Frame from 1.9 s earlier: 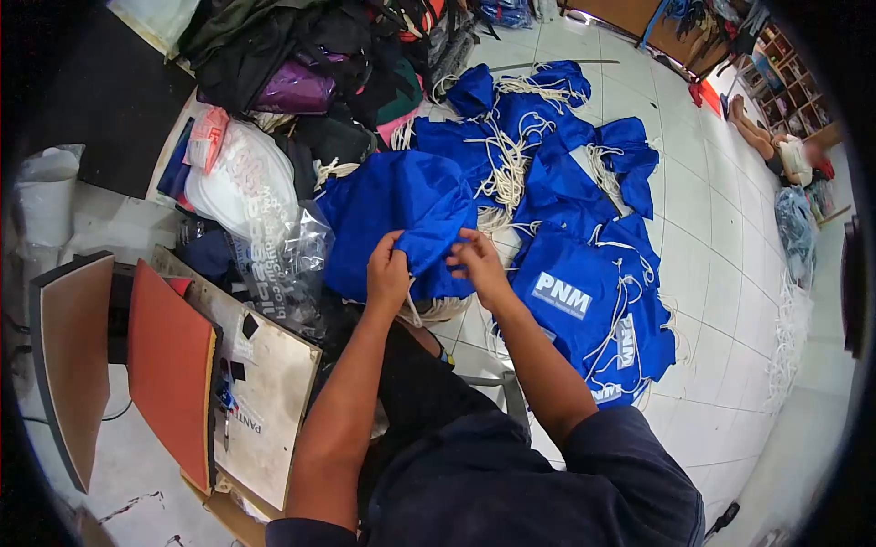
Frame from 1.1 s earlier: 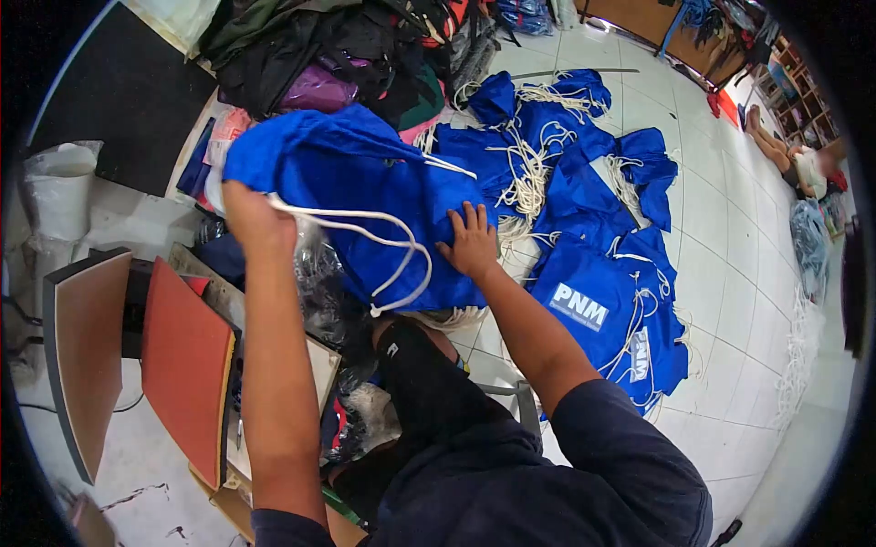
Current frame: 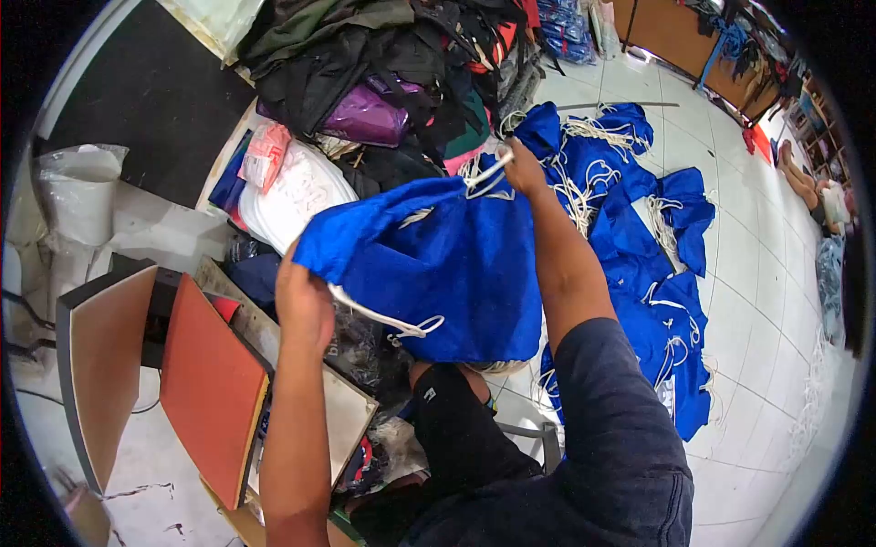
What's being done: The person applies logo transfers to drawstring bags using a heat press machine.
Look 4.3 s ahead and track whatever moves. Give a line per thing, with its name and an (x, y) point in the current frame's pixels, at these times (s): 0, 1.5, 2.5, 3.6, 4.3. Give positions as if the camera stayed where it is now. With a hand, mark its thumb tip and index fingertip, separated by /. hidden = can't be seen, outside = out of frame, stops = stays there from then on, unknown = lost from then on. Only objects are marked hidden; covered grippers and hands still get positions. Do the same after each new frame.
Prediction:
blue drawstring bag: (418, 253) outside outside outside outside
left hand: (306, 242)/(321, 224) outside outside/(227, 542) outside outside
right hand: (500, 149)/(507, 139) (506, 303)/(523, 299) (497, 328)/(501, 315) (272, 501)/(250, 495) outside/(155, 522)

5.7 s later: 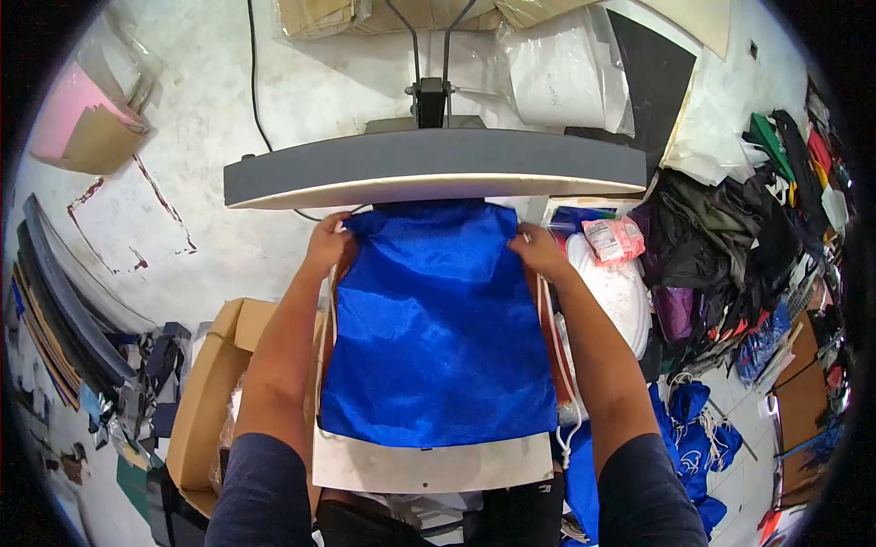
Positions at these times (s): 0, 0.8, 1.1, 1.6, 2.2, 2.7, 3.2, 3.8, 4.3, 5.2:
blue drawstring bag: (435, 328) (437, 333) (440, 329) (433, 330) (388, 448) (431, 394) (466, 381) (455, 374) (435, 349) (431, 355)
left hand: (347, 234)/(349, 221) (349, 235)/(345, 236) (345, 226)/(339, 227) (335, 256)/(331, 259) (304, 441)/(309, 443) (313, 435)/(301, 416) (336, 434)/(330, 416) (333, 441)/(328, 419) (331, 349)/(317, 340) (332, 437)/(330, 420)
right hand: (511, 242)/(507, 237) (516, 233)/(518, 224) (508, 221)/(514, 225) (522, 234)/(530, 244) (675, 189)/(711, 194) (542, 457)/(570, 412) (545, 425)/(569, 398) (565, 422)/(583, 400) (559, 416)/(568, 401) (572, 420)/(570, 409)

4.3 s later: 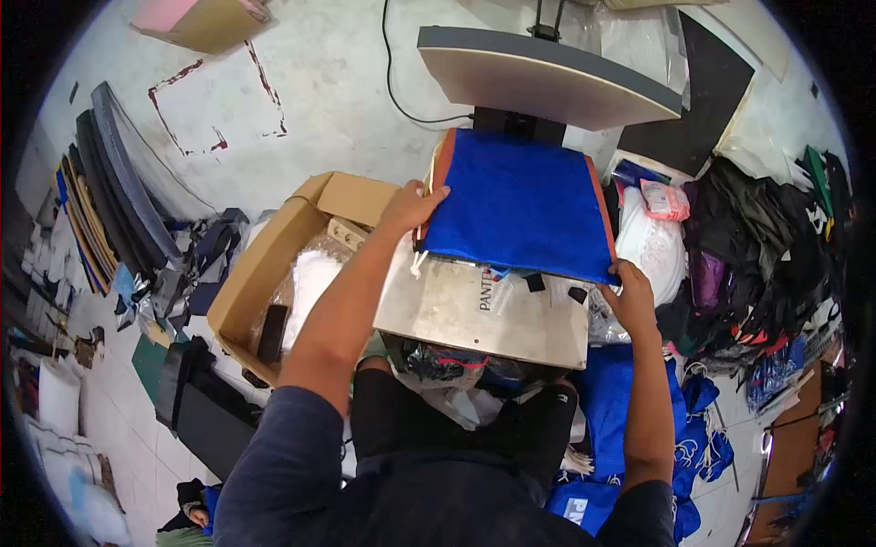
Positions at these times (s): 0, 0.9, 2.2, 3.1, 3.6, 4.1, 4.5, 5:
left hand: (435, 191)/(419, 188) (424, 250)/(428, 233) (458, 155)/(442, 158) (485, 190)/(460, 162) (485, 217)/(462, 182) (332, 243)/(324, 241) (331, 310)/(303, 297) (315, 299)/(301, 287)
right hand: (606, 286)/(615, 271) (616, 289)/(617, 276) (547, 189)/(562, 170) (545, 194)/(564, 177) (558, 246)/(575, 214) (610, 358)/(620, 344) (536, 421)/(550, 409) (541, 416)/(553, 404)

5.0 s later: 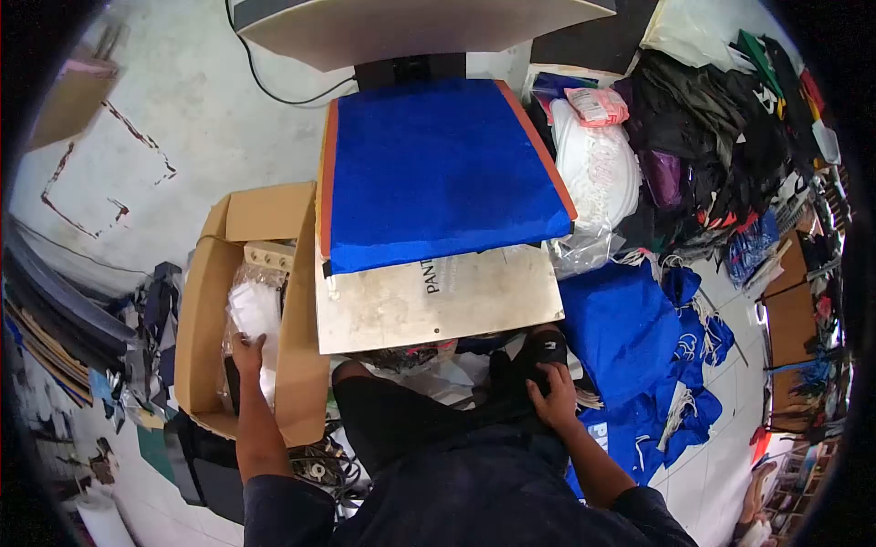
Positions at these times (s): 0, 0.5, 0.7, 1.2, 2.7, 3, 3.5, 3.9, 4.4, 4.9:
large PNM logo transfer: (255, 312) (216, 287) (220, 249) (435, 248) (441, 135) (440, 136) (433, 145) stops
left hand: (262, 338)/(243, 331) (203, 289)/(206, 290) (200, 251)/(206, 240) (423, 227)/(428, 222) (381, 173)/(361, 147) (394, 178)/(380, 153) (384, 195)/(370, 171) (386, 192)/(372, 168) (373, 183)/(372, 167) (372, 188)/(370, 172)
right hand: (533, 382)/(542, 366) (536, 380)/(542, 367) (531, 374)/(536, 361) (520, 226)/(519, 221) (447, 167)/(458, 136) (491, 167)/(503, 143) (491, 174)/(501, 149) (497, 175)/(507, 152) stops

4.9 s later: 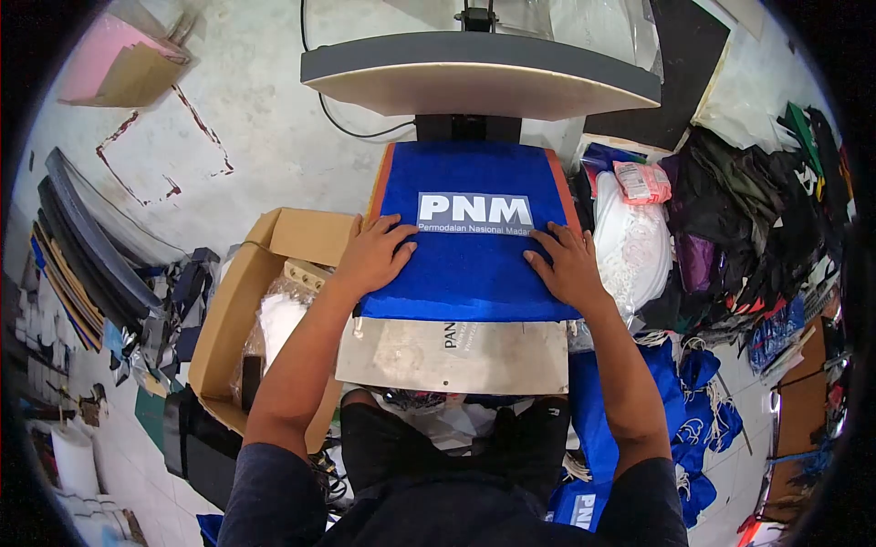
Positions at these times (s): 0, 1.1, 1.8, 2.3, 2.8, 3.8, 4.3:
small Sarwa logo transfer: hidden hidden hidden hidden hidden (272, 366) (409, 364)
left hand: (410, 246)/(412, 229) (410, 246)/(410, 229) (413, 239)/(408, 225) (407, 240)/(407, 225) (267, 326)/(265, 322) (266, 368)/(266, 367) (402, 369)/(399, 361)
right hand: (530, 256)/(539, 233) (530, 254)/(540, 233) (527, 248)/(538, 228) (534, 247)/(543, 226) (567, 401)/(566, 403) (516, 440)/(522, 441) (436, 379)/(446, 350)

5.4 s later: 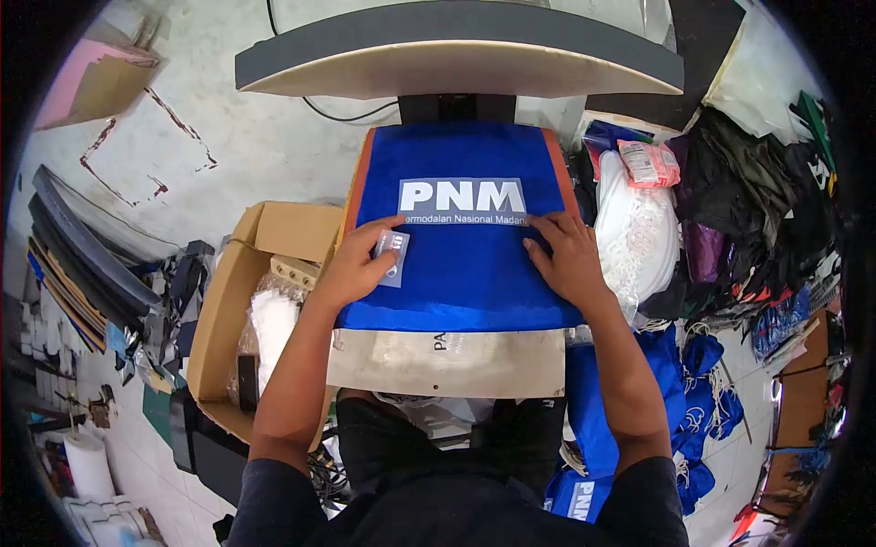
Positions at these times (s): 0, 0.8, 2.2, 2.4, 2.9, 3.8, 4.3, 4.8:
small Sarwa logo transfer: (391, 258) (492, 284) (462, 288) (461, 287) (461, 286) (462, 285) (460, 287) (453, 294)
left hand: (393, 257)/(400, 227) (425, 317)/(421, 294) (445, 332)/(435, 302) (447, 332)/(436, 300) (447, 334)/(437, 301) (446, 333)/(436, 298) (444, 333)/(434, 298) (405, 378)/(400, 359)
right hand: (533, 243)/(535, 222) (513, 286)/(517, 280) (495, 318)/(498, 297) (492, 323)/(498, 298) (488, 325)/(497, 297) unknown

